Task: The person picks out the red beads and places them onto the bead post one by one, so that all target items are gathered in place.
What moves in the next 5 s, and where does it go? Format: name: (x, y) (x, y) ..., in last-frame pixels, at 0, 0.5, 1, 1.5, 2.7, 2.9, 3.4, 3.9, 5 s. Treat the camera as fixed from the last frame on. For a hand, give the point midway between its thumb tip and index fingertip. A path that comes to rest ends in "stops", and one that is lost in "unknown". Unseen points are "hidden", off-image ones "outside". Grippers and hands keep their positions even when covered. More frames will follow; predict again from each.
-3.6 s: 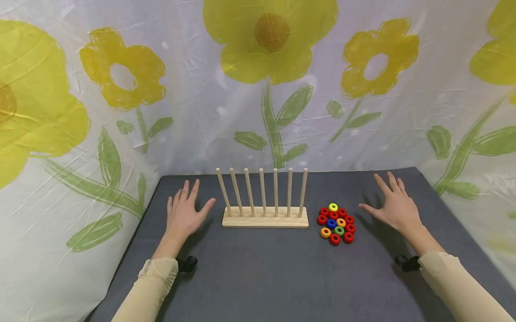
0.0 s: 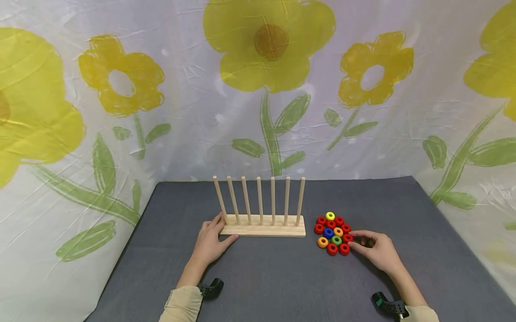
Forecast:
red ring bead: (347, 238) (349, 237) (348, 232) (347, 224) (339, 209) (337, 207) (334, 203) (330, 199) (320, 186)
right hand: (340, 237) (341, 235) (339, 232) (338, 225) (331, 209) (329, 207) (325, 202) (322, 198) (313, 186)

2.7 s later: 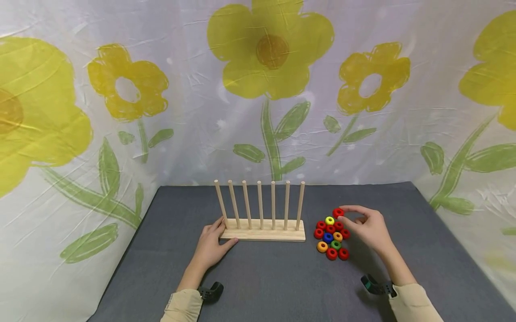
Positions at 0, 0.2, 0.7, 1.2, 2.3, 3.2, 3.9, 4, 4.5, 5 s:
red ring bead: (339, 213) (336, 211) (333, 207) (329, 203) (319, 190) (308, 179) (304, 179) (304, 179) (303, 182) (303, 184)
right hand: (331, 213) (329, 211) (325, 207) (321, 202) (312, 190) (302, 180) (297, 180) (297, 180) (297, 183) (296, 185)

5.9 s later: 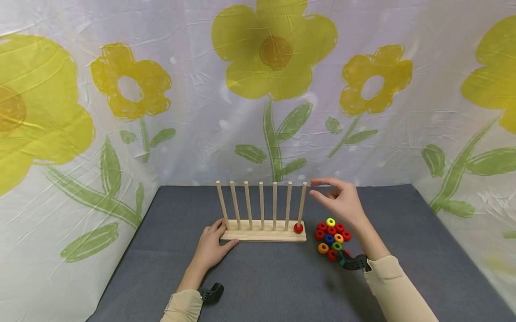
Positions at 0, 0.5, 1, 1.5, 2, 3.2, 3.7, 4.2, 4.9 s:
right hand: (303, 187) (312, 191) (318, 196) (324, 198) (330, 201) (341, 218) (341, 224) (342, 229) (338, 233)

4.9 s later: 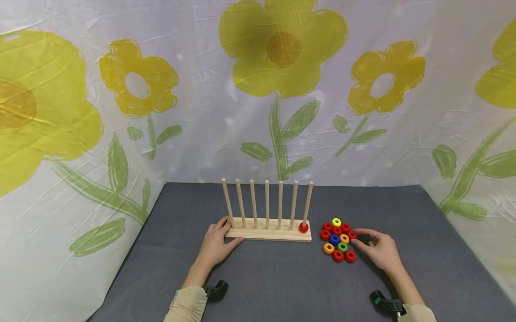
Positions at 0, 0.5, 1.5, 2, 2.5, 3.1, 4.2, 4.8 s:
red ring bead: (353, 235) (353, 236) (352, 229) (351, 224) (347, 220) (343, 217) (330, 214) (327, 211)
right hand: (344, 234) (344, 234) (344, 227) (342, 223) (338, 219) (334, 216) (322, 214) (319, 211)

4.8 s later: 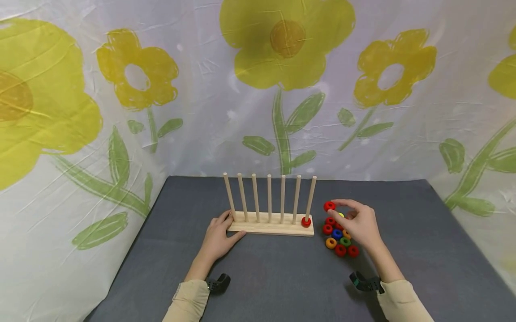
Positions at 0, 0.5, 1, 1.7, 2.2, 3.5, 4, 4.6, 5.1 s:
red ring bead: (330, 207) (331, 199) (331, 192) (328, 185) (327, 181) (320, 175) (316, 175) stops
right hand: (321, 206) (323, 199) (323, 192) (321, 185) (320, 182) (313, 176) (309, 176) stops

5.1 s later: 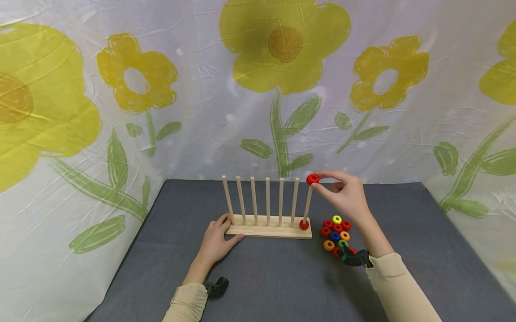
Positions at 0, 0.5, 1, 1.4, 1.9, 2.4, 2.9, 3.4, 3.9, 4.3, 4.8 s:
red ring bead: (313, 180) (313, 181) (312, 182) (311, 183) (305, 221) stops
right hand: (306, 180) (304, 182) (304, 183) (304, 184) (305, 185) (311, 190) (322, 200) (331, 208) (337, 210) (339, 213) (340, 218)

